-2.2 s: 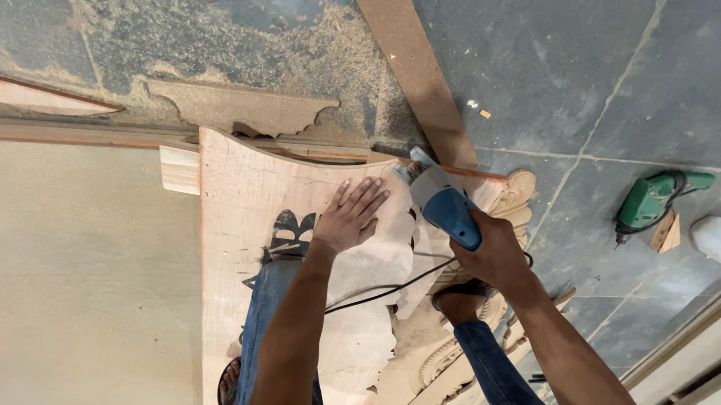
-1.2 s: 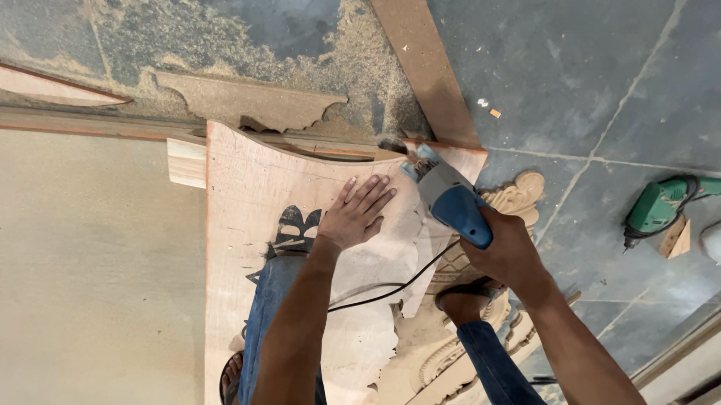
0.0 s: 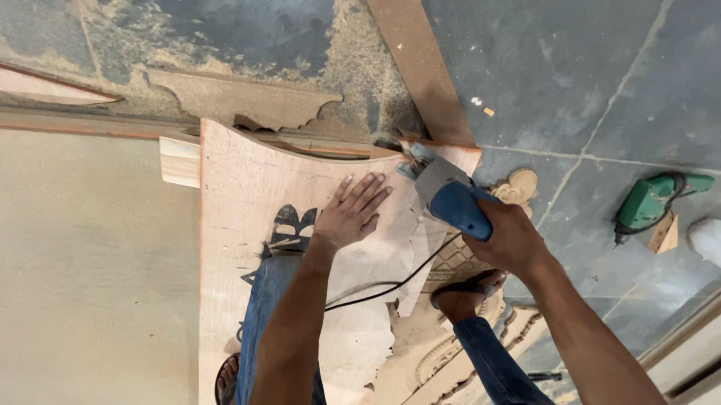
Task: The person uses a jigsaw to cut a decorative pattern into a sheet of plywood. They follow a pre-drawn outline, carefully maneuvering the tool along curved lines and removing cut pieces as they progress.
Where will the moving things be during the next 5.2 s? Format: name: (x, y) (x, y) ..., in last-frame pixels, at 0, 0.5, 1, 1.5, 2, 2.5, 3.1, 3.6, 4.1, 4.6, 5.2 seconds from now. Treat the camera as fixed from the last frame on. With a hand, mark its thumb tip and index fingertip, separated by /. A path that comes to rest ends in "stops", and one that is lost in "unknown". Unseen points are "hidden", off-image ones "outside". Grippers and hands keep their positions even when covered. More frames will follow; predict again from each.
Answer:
blue corded jigsaw: (455, 199) (455, 196) (455, 193) (457, 189) (461, 184) (466, 179) (469, 176) (466, 170) (470, 165) (474, 163) (460, 162)
right hand: (470, 233)/(471, 219) (471, 227)/(475, 217) (471, 222)/(480, 215) (474, 215)/(476, 200) (482, 214)/(485, 198) (493, 206)/(491, 193) (492, 204)/(491, 188) (494, 202)/(485, 176) (501, 196)/(489, 172) (504, 194)/(497, 171) (492, 195)/(489, 176)

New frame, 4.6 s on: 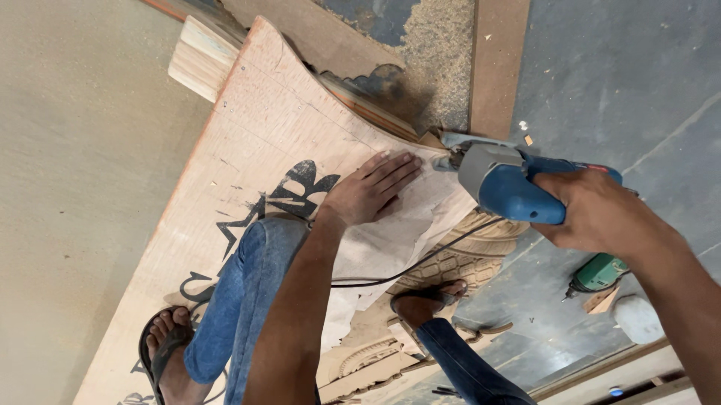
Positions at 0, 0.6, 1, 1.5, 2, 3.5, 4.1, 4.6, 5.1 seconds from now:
blue corded jigsaw: (518, 186) (507, 180) (501, 184) (496, 184) (486, 182) (553, 163) (581, 133) (563, 111) (539, 125)
left hand: (401, 200)/(418, 167) (402, 199)/(416, 165) (400, 197)/(409, 159) (398, 188)/(394, 147) (396, 186)/(393, 146) (390, 191)/(392, 149) (373, 184)/(373, 144) (364, 182)/(363, 143) (369, 183)/(367, 141)
right hand: (538, 226)/(540, 202) (528, 223)/(533, 205) (520, 227)/(521, 198) (517, 229)/(522, 206) (510, 229)/(513, 211) (566, 208)/(579, 178) (597, 151)/(612, 132) (592, 115)/(588, 100) (453, 188)/(490, 179)

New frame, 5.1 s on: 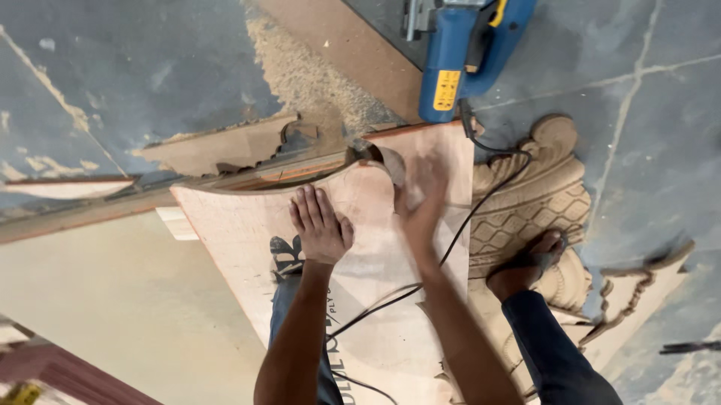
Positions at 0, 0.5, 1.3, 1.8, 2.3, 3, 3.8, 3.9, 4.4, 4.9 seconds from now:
large printed plywood sheet with scalloped edge: (355, 309) (355, 309) (355, 309) (355, 309) (355, 309) (355, 309) (355, 309) (355, 309) (355, 309) (361, 348)
left hand: (345, 214)/(318, 185) (341, 212)/(320, 181) (300, 212)/(290, 181) (306, 214)/(296, 177) (309, 300)/(331, 278) (260, 345)/(288, 321) (379, 271)/(380, 259) (390, 292)/(387, 280) (377, 281)/(392, 275) (307, 188)/(297, 151)
right hand: (405, 178)/(433, 147) (354, 223)/(380, 202) (350, 227)/(373, 207) (347, 228)/(378, 210) (275, 372)/(301, 350) (297, 316)/(333, 307) (306, 266)/(366, 278) (302, 265)/(361, 273) (308, 263)/(356, 260) (329, 254)/(394, 252)

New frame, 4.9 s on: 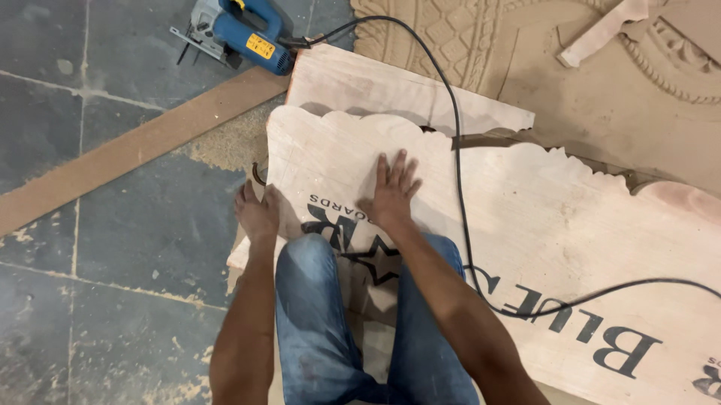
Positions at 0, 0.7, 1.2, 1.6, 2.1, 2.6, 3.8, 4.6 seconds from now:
large printed plywood sheet with scalloped edge: (507, 247) (497, 238) (499, 252) (499, 246) (470, 247) (449, 261) (407, 274) (386, 287)
left hand: (274, 172)/(250, 165) (299, 140)/(266, 128) (300, 151)/(269, 143) (311, 130)/(292, 113) (336, 148)/(337, 146) (341, 146)/(345, 147) (343, 135)/(342, 149) (341, 138)/(342, 153)
right hand: (354, 200)/(384, 143) (357, 152)/(366, 125) (350, 157)/(359, 138) (347, 154)/(358, 135) (339, 157)/(369, 144) (340, 163)/(376, 157) (344, 168)/(376, 165) (354, 181)/(381, 174)

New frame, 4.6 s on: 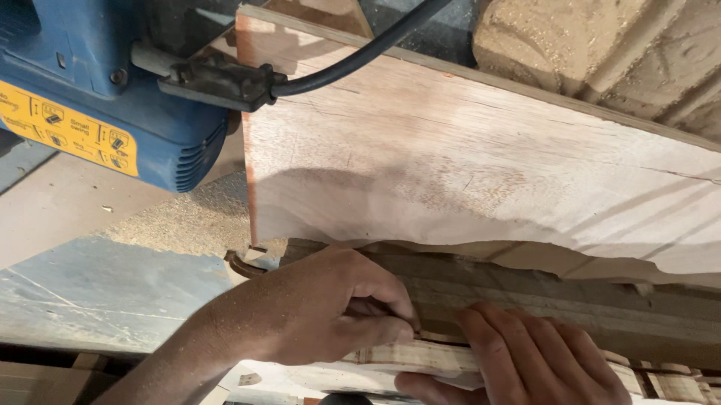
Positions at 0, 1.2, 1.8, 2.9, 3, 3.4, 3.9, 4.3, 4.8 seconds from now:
large printed plywood sheet with scalloped edge: (451, 380) outside outside outside outside outside outside outside outside
left hand: (405, 342)/(403, 334) (381, 376)/(357, 333) (376, 378)/(365, 336) (380, 377)/(385, 320) (380, 376)/(384, 319) (382, 364)/(369, 299) (367, 336)/(374, 288) (351, 346)/(342, 317) (356, 358)/(367, 313)
right hand: (426, 378)/(482, 326) (409, 356)/(473, 335) (400, 360)/(479, 318) (396, 361)/(483, 348) (396, 362)/(483, 348) (397, 344)/(480, 326) (433, 302)/(473, 310) (470, 308)/(477, 326) (468, 306)/(477, 329)

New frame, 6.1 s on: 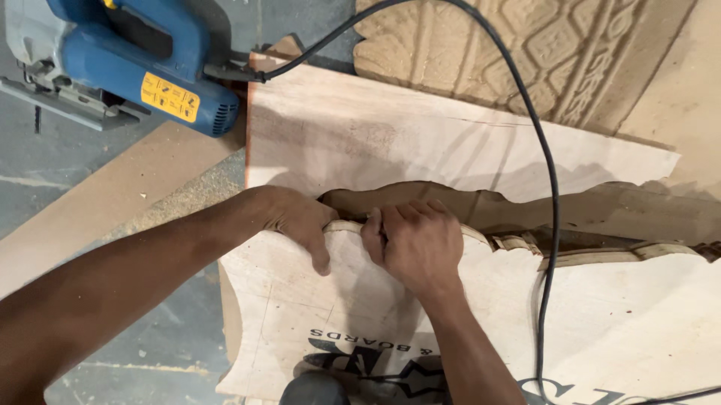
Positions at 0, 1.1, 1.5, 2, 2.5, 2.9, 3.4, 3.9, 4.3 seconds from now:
large printed plywood sheet with scalloped edge: (507, 326) (548, 354) (560, 334) (569, 345) (577, 368) (556, 362) (453, 324) (418, 311) (425, 309)
left hand: (321, 277)/(333, 253) (355, 172)/(345, 194) (357, 163)/(346, 185) (359, 161)/(347, 180) (347, 162)/(334, 173) (229, 183)/(269, 186) (307, 178)/(319, 217) (308, 209)/(325, 219) (316, 211)/(340, 216)
right hand: (377, 211)/(391, 232) (371, 190)/(390, 207) (370, 181)/(389, 189) (388, 176)/(407, 185) (393, 177)/(411, 188) (399, 180)/(416, 189) (412, 194)/(431, 220) (416, 204)/(433, 235) (411, 203)/(430, 236)

